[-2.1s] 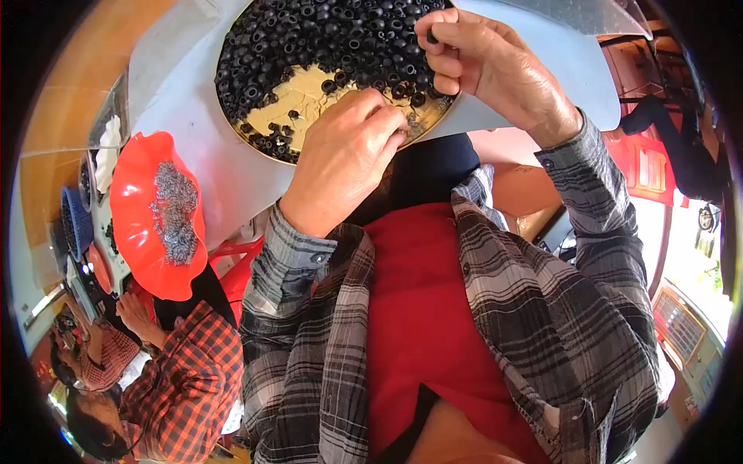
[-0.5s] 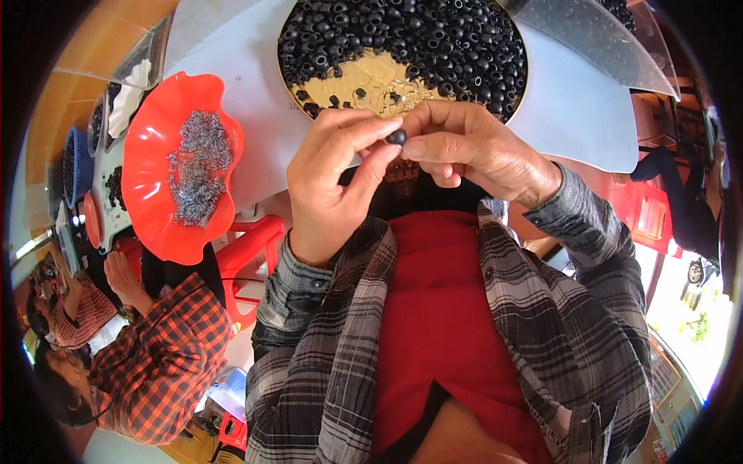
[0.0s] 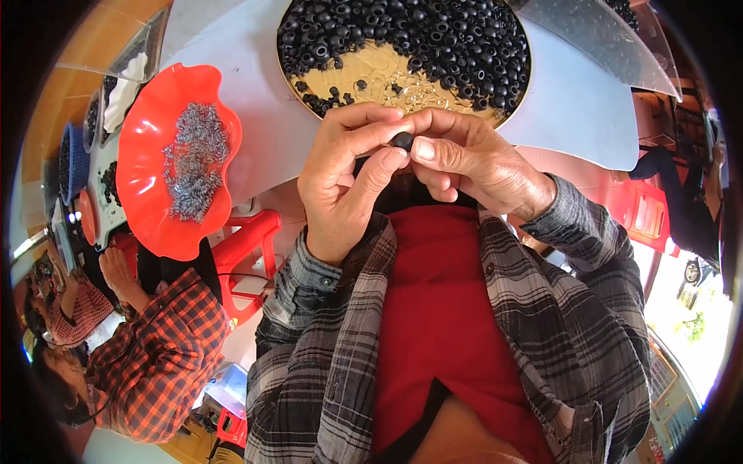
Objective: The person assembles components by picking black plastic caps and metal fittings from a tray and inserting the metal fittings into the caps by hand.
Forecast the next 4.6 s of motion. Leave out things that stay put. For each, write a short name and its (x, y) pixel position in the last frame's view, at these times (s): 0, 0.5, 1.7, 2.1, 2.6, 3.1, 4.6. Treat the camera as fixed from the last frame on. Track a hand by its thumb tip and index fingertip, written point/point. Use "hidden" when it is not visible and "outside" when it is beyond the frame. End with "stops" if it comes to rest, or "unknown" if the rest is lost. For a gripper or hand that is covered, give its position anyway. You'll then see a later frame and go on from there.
black plastic cap: (402, 142) (398, 171) (387, 138) (408, 146) (393, 141) (378, 127) (403, 112)
small metal spring: hidden hidden (421, 124) (415, 145) hidden hidden hidden
small black plastic insert: hidden hidden (396, 89) (396, 89) (396, 89) (405, 89) (411, 110)
left hand: (401, 154)/(398, 126) (401, 177)/(404, 154) (389, 155)/(387, 128) (401, 155)/(399, 137) (393, 157)/(391, 128) (372, 140)/(371, 111) (405, 128)/(405, 101)
right hand: (418, 139)/(396, 148) (409, 172)/(412, 177) (440, 129)/(441, 121) (428, 148)/(431, 146) (418, 91)/(417, 82) (418, 92)/(410, 83) (425, 113)/(422, 97)

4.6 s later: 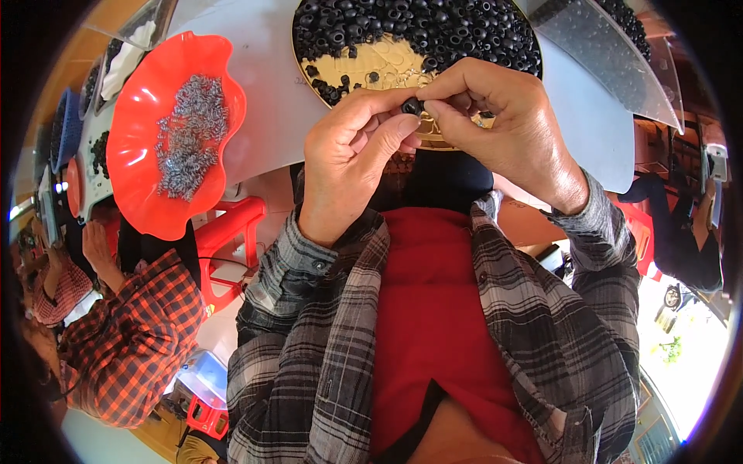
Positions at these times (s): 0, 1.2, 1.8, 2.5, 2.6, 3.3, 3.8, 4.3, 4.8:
black plastic cap: (411, 107) (412, 115) (434, 123) outside hidden hidden hidden hidden hidden
black plastic cap: hidden hidden hidden hidden hidden (407, 79) (405, 95) (390, 109) (357, 112)
left hand: (411, 123)/(414, 97) (417, 127)/(421, 89) (444, 134)/(459, 92) (375, 129)/(386, 104) (373, 128)/(384, 103) (373, 124)/(382, 97) (404, 109)/(403, 80) (387, 125)/(383, 101) (354, 123)/(350, 98)
right hand: (434, 110)/(432, 95) (439, 100)/(420, 111) (466, 111)/(430, 125) (598, 17)/outside (537, 46)/(532, 29) (420, 83)/(419, 69) (428, 92)/(400, 100) (437, 87)/(429, 85) (496, 117)/(495, 112)

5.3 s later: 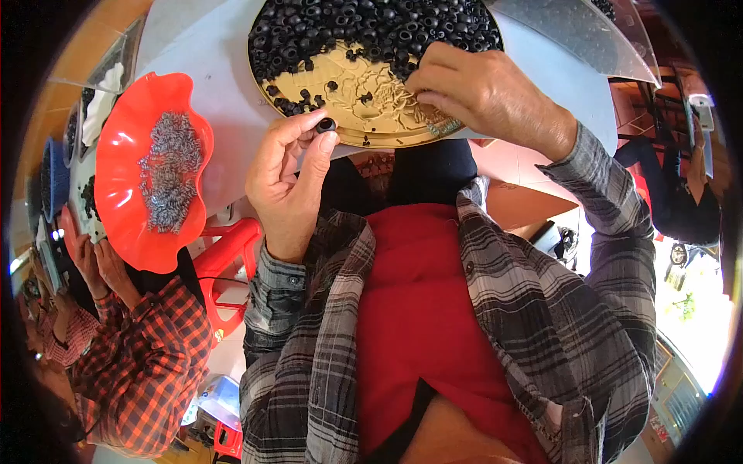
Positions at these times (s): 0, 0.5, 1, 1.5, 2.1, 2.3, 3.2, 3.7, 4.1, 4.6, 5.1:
tangled metal springs: hidden hidden hidden hidden (380, 93) (378, 92) (367, 97) (382, 85) (382, 87) (367, 89) (347, 72)
left hand: (325, 139)/(317, 112) (328, 140)/(318, 112) (321, 137)/(313, 110) (327, 136)/(320, 109) (322, 106)/(335, 84) (329, 100)/(342, 80) (354, 101)/(345, 96) (353, 113)/(348, 104) (357, 121)/(348, 117) (363, 101)/(358, 84) (342, 77)/(334, 70)
right hand: (436, 100)/(436, 92) (454, 124)/(460, 112) (422, 91)/(419, 80) (405, 123)/(410, 112) (388, 101)/(385, 97) (388, 97)/(381, 97) (388, 100)/(385, 87) (401, 78)/(379, 77) (400, 80)/(381, 76) (378, 86)/(359, 60) (365, 80)/(348, 50)

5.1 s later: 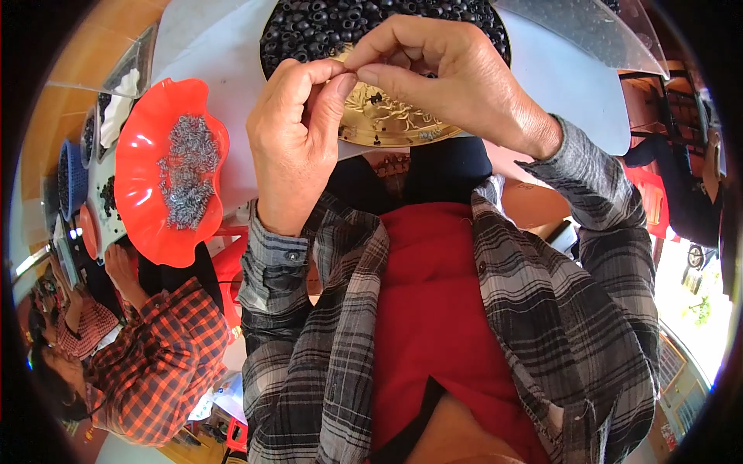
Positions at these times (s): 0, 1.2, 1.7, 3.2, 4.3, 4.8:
black plastic cap: hidden (277, 143) (289, 139) (295, 145) (302, 146) (307, 144)
left hand: (349, 78)/(341, 71) (312, 117)/(302, 95) (323, 116)/(316, 99) (331, 117)/(333, 104) (338, 121)/(339, 108) (345, 119)/(344, 108)
right hand: (371, 80)/(353, 52) (362, 128)/(357, 118) (376, 101)/(369, 88) (420, 94)/(423, 85) (436, 130)/(424, 127) (417, 127)/(413, 120)

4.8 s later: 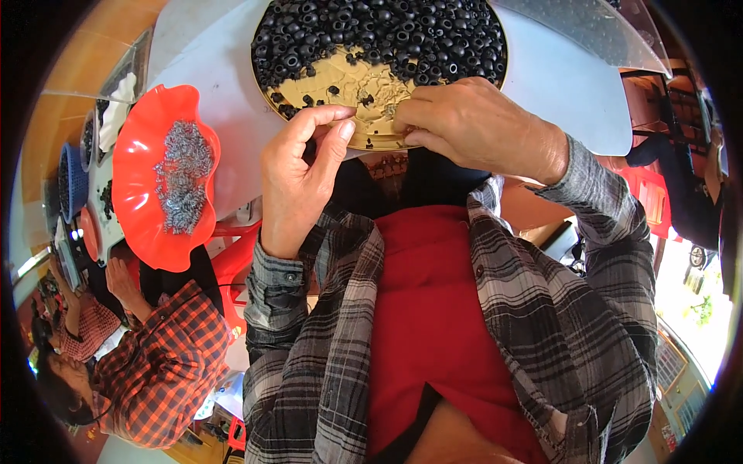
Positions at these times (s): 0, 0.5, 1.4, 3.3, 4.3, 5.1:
black plastic cap: (309, 151) (290, 164) hidden hidden hidden hidden
tangled metal springs: hidden (425, 137) (376, 104) (370, 103) (363, 76) (354, 98)
left hand: (347, 125)/(346, 113) (325, 136)/(326, 122) (366, 111)/(370, 91) (359, 111)/(367, 92) (343, 108)/(336, 97) (346, 110)/(342, 93)
right hand: (420, 133)/(416, 125) (438, 128)/(437, 124) (392, 99)/(380, 96) (387, 95)/(368, 72) (373, 77)/(361, 71) (365, 99)/(346, 67)

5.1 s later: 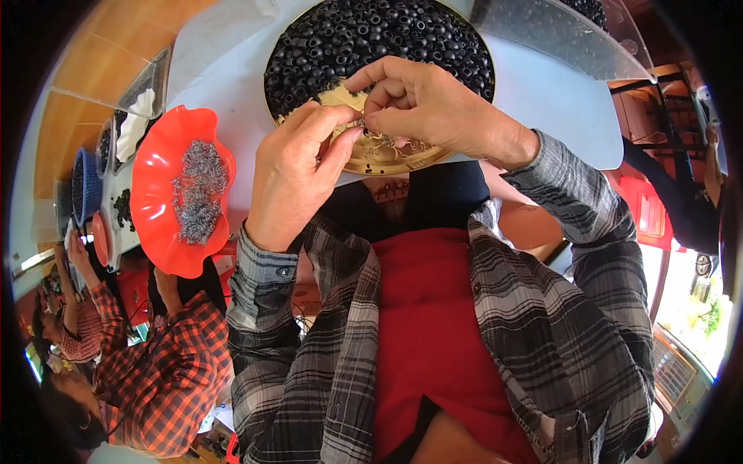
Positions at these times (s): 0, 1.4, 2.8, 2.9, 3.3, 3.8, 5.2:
small metal spring: hidden hidden hidden hidden hidden (389, 134) (369, 123)
left hand: (354, 132)/(350, 116) (339, 108)/(354, 150) (331, 128)/(333, 127) (324, 135)/(327, 131) (335, 162)/(343, 163) (345, 168)/(354, 171) (373, 134)/(361, 117)
right hand: (371, 122)/(354, 91) (370, 128)/(361, 118) (376, 111)/(370, 101) (392, 102)/(383, 90) (399, 124)/(390, 115) (402, 130)/(400, 123) (379, 114)/(368, 112)

